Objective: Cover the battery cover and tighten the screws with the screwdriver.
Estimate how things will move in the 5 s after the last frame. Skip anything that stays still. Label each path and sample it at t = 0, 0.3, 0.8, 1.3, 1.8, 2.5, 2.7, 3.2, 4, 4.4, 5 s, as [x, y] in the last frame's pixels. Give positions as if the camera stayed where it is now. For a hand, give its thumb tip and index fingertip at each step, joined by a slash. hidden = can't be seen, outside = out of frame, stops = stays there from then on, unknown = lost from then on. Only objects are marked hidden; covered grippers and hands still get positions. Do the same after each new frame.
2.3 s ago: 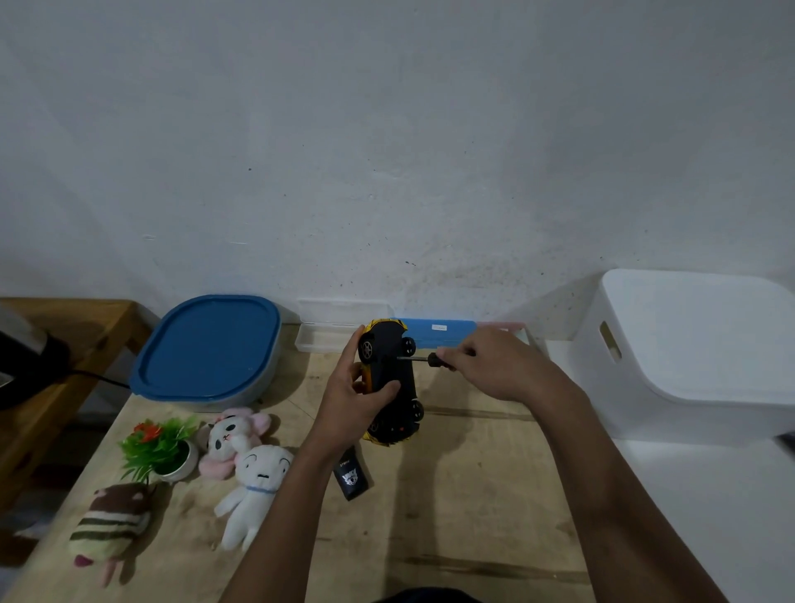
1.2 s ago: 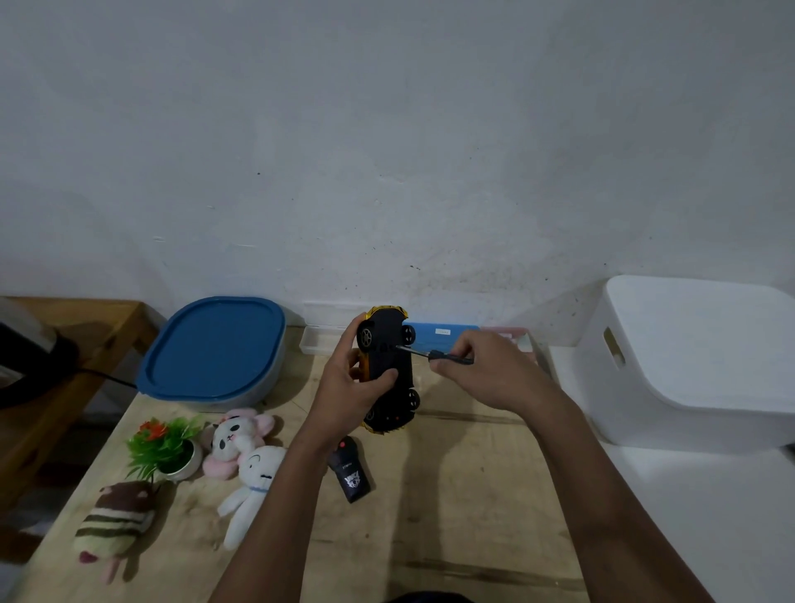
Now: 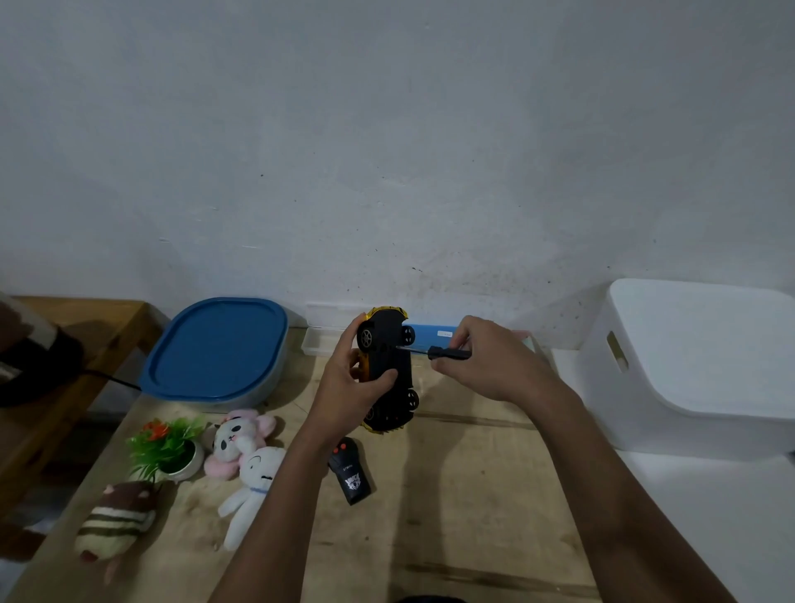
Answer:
right hand: [429, 359]/[451, 350] [433, 359]/[451, 348] [439, 352]/[455, 349] [435, 333]/[465, 363] [435, 338]/[442, 373] [430, 360]/[451, 364] [435, 351]/[454, 356] [442, 342]/[454, 370] [439, 352]/[448, 385] [437, 342]/[443, 371] [425, 362]/[444, 358]

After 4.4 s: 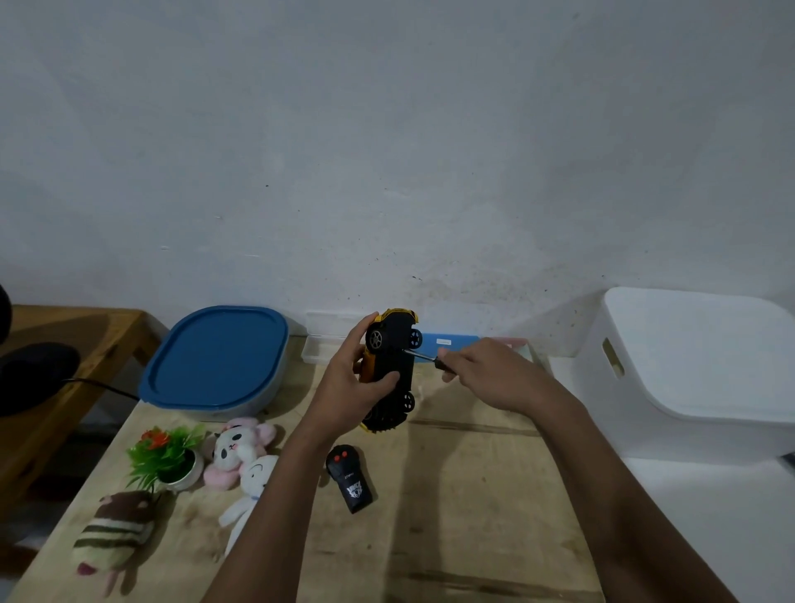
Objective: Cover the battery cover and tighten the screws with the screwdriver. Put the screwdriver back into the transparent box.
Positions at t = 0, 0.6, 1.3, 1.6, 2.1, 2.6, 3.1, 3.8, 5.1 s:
gold toy car: [389, 369] [389, 373] [397, 362] [404, 369] [416, 437] [430, 458] [414, 447] stops
black-handled screwdriver: [439, 362] [439, 362] [426, 364] [436, 365] [485, 371] [472, 369] [431, 353] [339, 354] hidden
left hand: [396, 373]/[378, 314] [397, 376]/[376, 317] [396, 360]/[376, 319] [395, 349]/[381, 330] [434, 420]/[414, 394] [448, 445]/[412, 412] [422, 386]/[372, 381] [303, 355]/[306, 361] [312, 345]/[307, 355]
right hand: [438, 350]/[444, 379] [427, 370]/[445, 365] [380, 406]/[405, 379] [399, 396]/[405, 381] [481, 368]/[474, 389] [466, 366]/[462, 389] [428, 352]/[426, 374] [350, 354]/[346, 348] [361, 361]/[343, 337]

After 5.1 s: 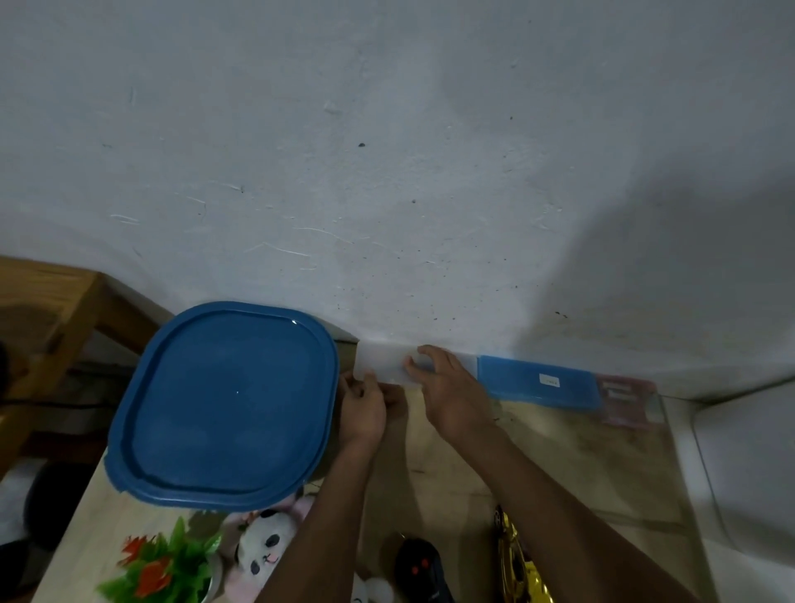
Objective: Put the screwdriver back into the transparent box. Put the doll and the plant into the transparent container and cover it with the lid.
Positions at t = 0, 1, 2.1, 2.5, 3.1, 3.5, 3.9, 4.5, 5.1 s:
blue container lid: [226, 404] [226, 404] [234, 390] [206, 358] [430, 412] [430, 424] [415, 425] stops
white dog plush: [370, 592] [370, 592] [370, 592] [370, 592] [370, 592] [370, 592] [335, 583] [268, 556] [273, 552]
pink-eared plush: [265, 547] [265, 547] [265, 547] [265, 547] [265, 547] [265, 547] [265, 547] [265, 547] [263, 495]
small potted plant: [168, 569] [168, 569] [168, 569] [168, 569] [168, 569] [168, 569] [168, 569] [168, 569] [179, 526]
left hand: [368, 368]/[354, 369] [186, 433]/[186, 410] [100, 416]/[127, 421] [124, 409]/[138, 418] [121, 402]/[135, 413] [106, 468]/[105, 448] outside/[116, 594] outside outside/[205, 578]
right hand: [432, 393]/[408, 353] [403, 441]/[390, 421] [109, 487]/[169, 410] [70, 424]/[112, 379] [396, 477]/[387, 440] [363, 489]/[382, 455] outside/[353, 548] outside/[237, 550] outside/[242, 517]

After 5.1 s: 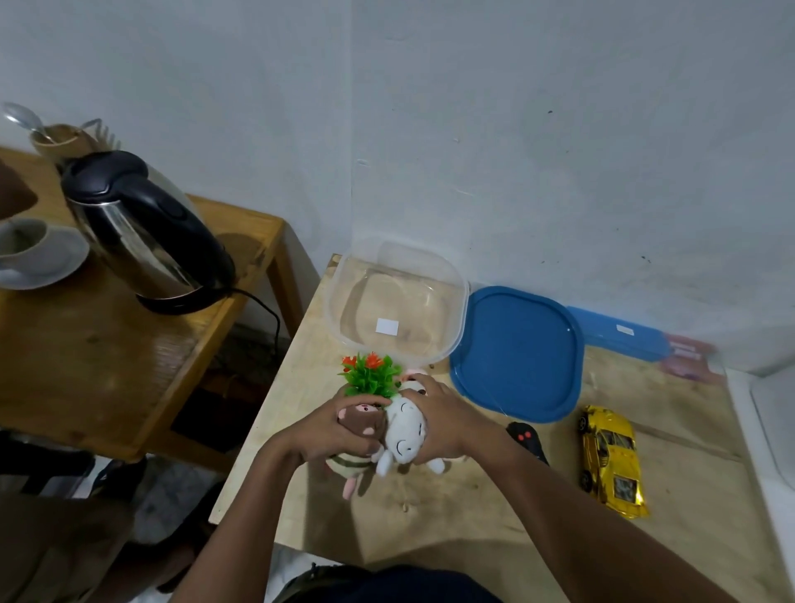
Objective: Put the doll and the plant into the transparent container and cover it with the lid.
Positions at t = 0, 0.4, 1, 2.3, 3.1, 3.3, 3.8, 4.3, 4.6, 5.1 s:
white dog plush: [406, 430] [408, 428] [410, 429] [404, 311] [396, 318] [389, 317] [406, 325] stops
pink-eared plush: [414, 378] [413, 380] [395, 380] hidden [431, 310] stops
brown striped popsicle plush: [356, 439] [360, 437] [330, 441] [365, 328] stops
small potted plant: [370, 378] [371, 378] [349, 367] [380, 280] stops
black remote control: [527, 441] [527, 441] [527, 441] [527, 441] [527, 441] [527, 441] [519, 436] [513, 432] [515, 398] [460, 284]
left hand: [374, 450]/[389, 411] [379, 442]/[391, 401] [359, 445]/[363, 382] [342, 276]/[334, 268] [335, 291]/[328, 284] [335, 288]/[329, 280] [329, 286]/[333, 285] [331, 285]/[336, 285] [331, 285]/[333, 284] [368, 245]/[375, 246]
right hand: [406, 463]/[398, 391] [403, 458]/[404, 396] [413, 457]/[406, 387] [411, 331]/[419, 271] [391, 315]/[400, 294] [386, 318]/[391, 296] [491, 321]/[498, 311] [508, 435]/[528, 425] [499, 372]/[525, 352] [471, 294]/[456, 267]

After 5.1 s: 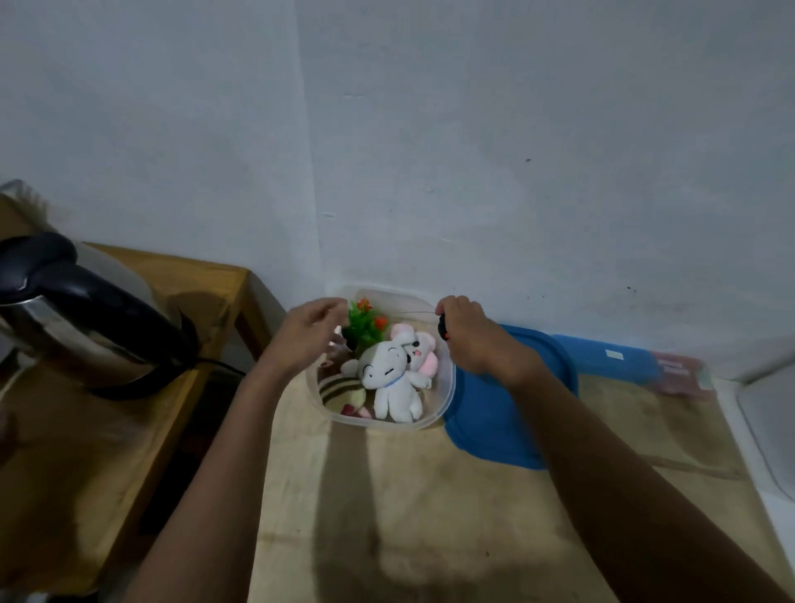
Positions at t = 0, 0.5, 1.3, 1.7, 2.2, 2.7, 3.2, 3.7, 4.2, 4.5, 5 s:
blue container lid: [507, 400] [507, 400] [507, 400] [507, 400] [507, 400] [519, 395] [554, 347] [384, 370] [387, 369] [378, 366] [379, 365]
black remote control: [443, 327] [389, 297] [394, 319] [390, 321] [403, 326] [403, 326] [403, 326] hidden hidden hidden hidden
left hand: [341, 303]/[349, 301] [368, 349]/[331, 326] [369, 347]/[333, 326] [354, 338]/[338, 322] [311, 328]/[299, 321] [315, 338]/[320, 343] [316, 337]/[320, 343] [325, 335]/[329, 336] [330, 340]/[317, 316] [320, 339]/[314, 303] [320, 339]/[315, 304]
right hand: [458, 340]/[438, 312] [385, 308]/[388, 294] [411, 318]/[401, 316] [406, 319]/[393, 311] [513, 372]/[542, 356] [571, 368]/[568, 366] [644, 315]/[651, 300] [455, 343]/[455, 329] [454, 343]/[457, 326] [439, 346]/[446, 312] [423, 338]/[438, 311]

